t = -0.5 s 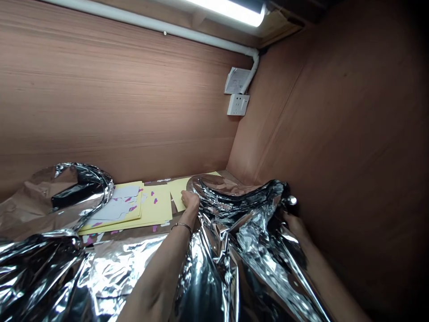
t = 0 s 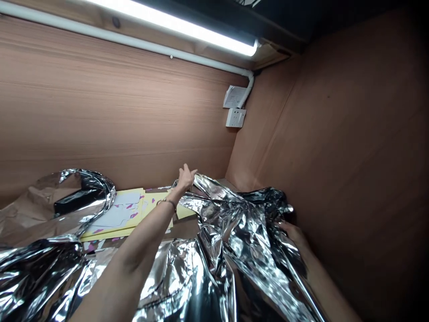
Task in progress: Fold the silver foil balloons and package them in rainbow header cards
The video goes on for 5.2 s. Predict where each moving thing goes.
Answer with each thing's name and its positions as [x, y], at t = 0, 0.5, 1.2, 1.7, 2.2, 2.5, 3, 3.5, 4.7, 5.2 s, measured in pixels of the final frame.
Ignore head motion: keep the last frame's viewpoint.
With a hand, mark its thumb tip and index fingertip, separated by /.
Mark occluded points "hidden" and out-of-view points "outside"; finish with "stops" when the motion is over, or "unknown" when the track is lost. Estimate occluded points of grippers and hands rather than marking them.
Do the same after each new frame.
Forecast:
large silver foil balloon: [201, 259] [192, 267] [184, 268] [181, 269] [180, 272] [179, 271] [185, 262] [183, 263] [190, 280] [197, 278]
left hand: [197, 170]/[190, 165] [241, 274]/[231, 235] [241, 280]/[230, 235] [239, 272]/[228, 241] [241, 275]/[229, 238] [242, 278]/[229, 239] [241, 277]/[228, 236] [241, 277]/[231, 243] unknown

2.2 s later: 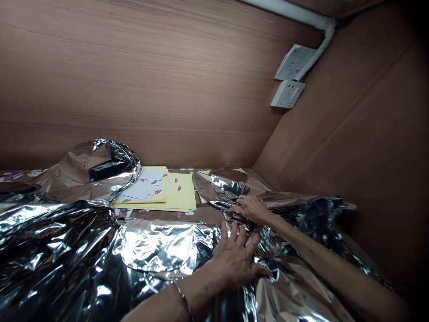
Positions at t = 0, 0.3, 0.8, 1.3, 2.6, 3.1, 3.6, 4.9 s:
large silver foil balloon: [201, 250] [200, 250] [210, 244] [207, 245] [212, 261] [223, 263] [221, 250] [224, 251]

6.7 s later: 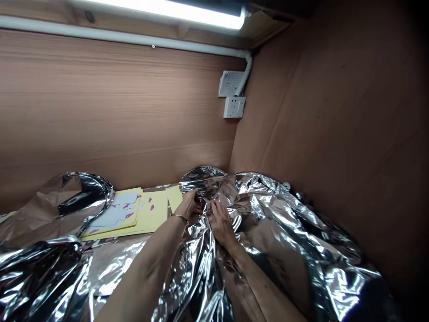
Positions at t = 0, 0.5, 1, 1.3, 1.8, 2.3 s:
large silver foil balloon: [188, 259] [193, 255] [188, 262] [185, 269] [180, 280] [167, 294]
left hand: [199, 188]/[202, 195] [218, 170]/[218, 173] [201, 176]/[199, 177] [212, 246]/[208, 224] [195, 255]/[196, 243] [170, 283]/[171, 257]
right hand: [209, 213]/[210, 202] [213, 213]/[222, 196] [215, 214]/[212, 205] [214, 214]/[213, 206] [217, 215]/[217, 207] [214, 215]/[214, 205]

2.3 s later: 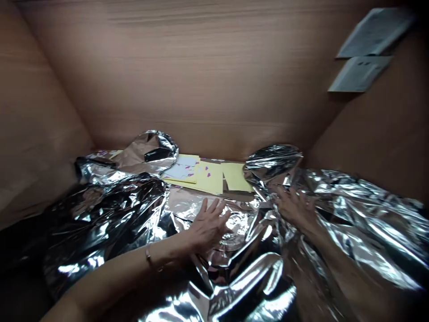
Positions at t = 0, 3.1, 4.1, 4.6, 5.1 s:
large silver foil balloon: [218, 237] [178, 227] [178, 257] [193, 248] [205, 241]
left hand: [229, 229]/[228, 213] outside unknown
right hand: [274, 197]/[275, 188] [189, 232]/[186, 216] [212, 264]/[207, 230] unknown

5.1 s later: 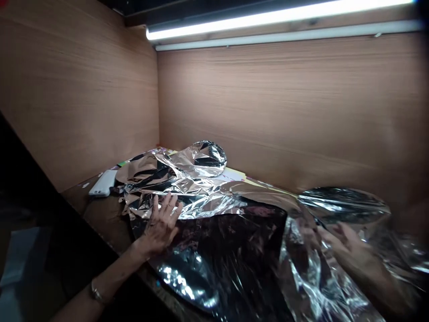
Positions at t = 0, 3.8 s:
large silver foil balloon: [255, 246] [218, 238]
left hand: [179, 226]/[184, 206] [218, 120]/[215, 113]

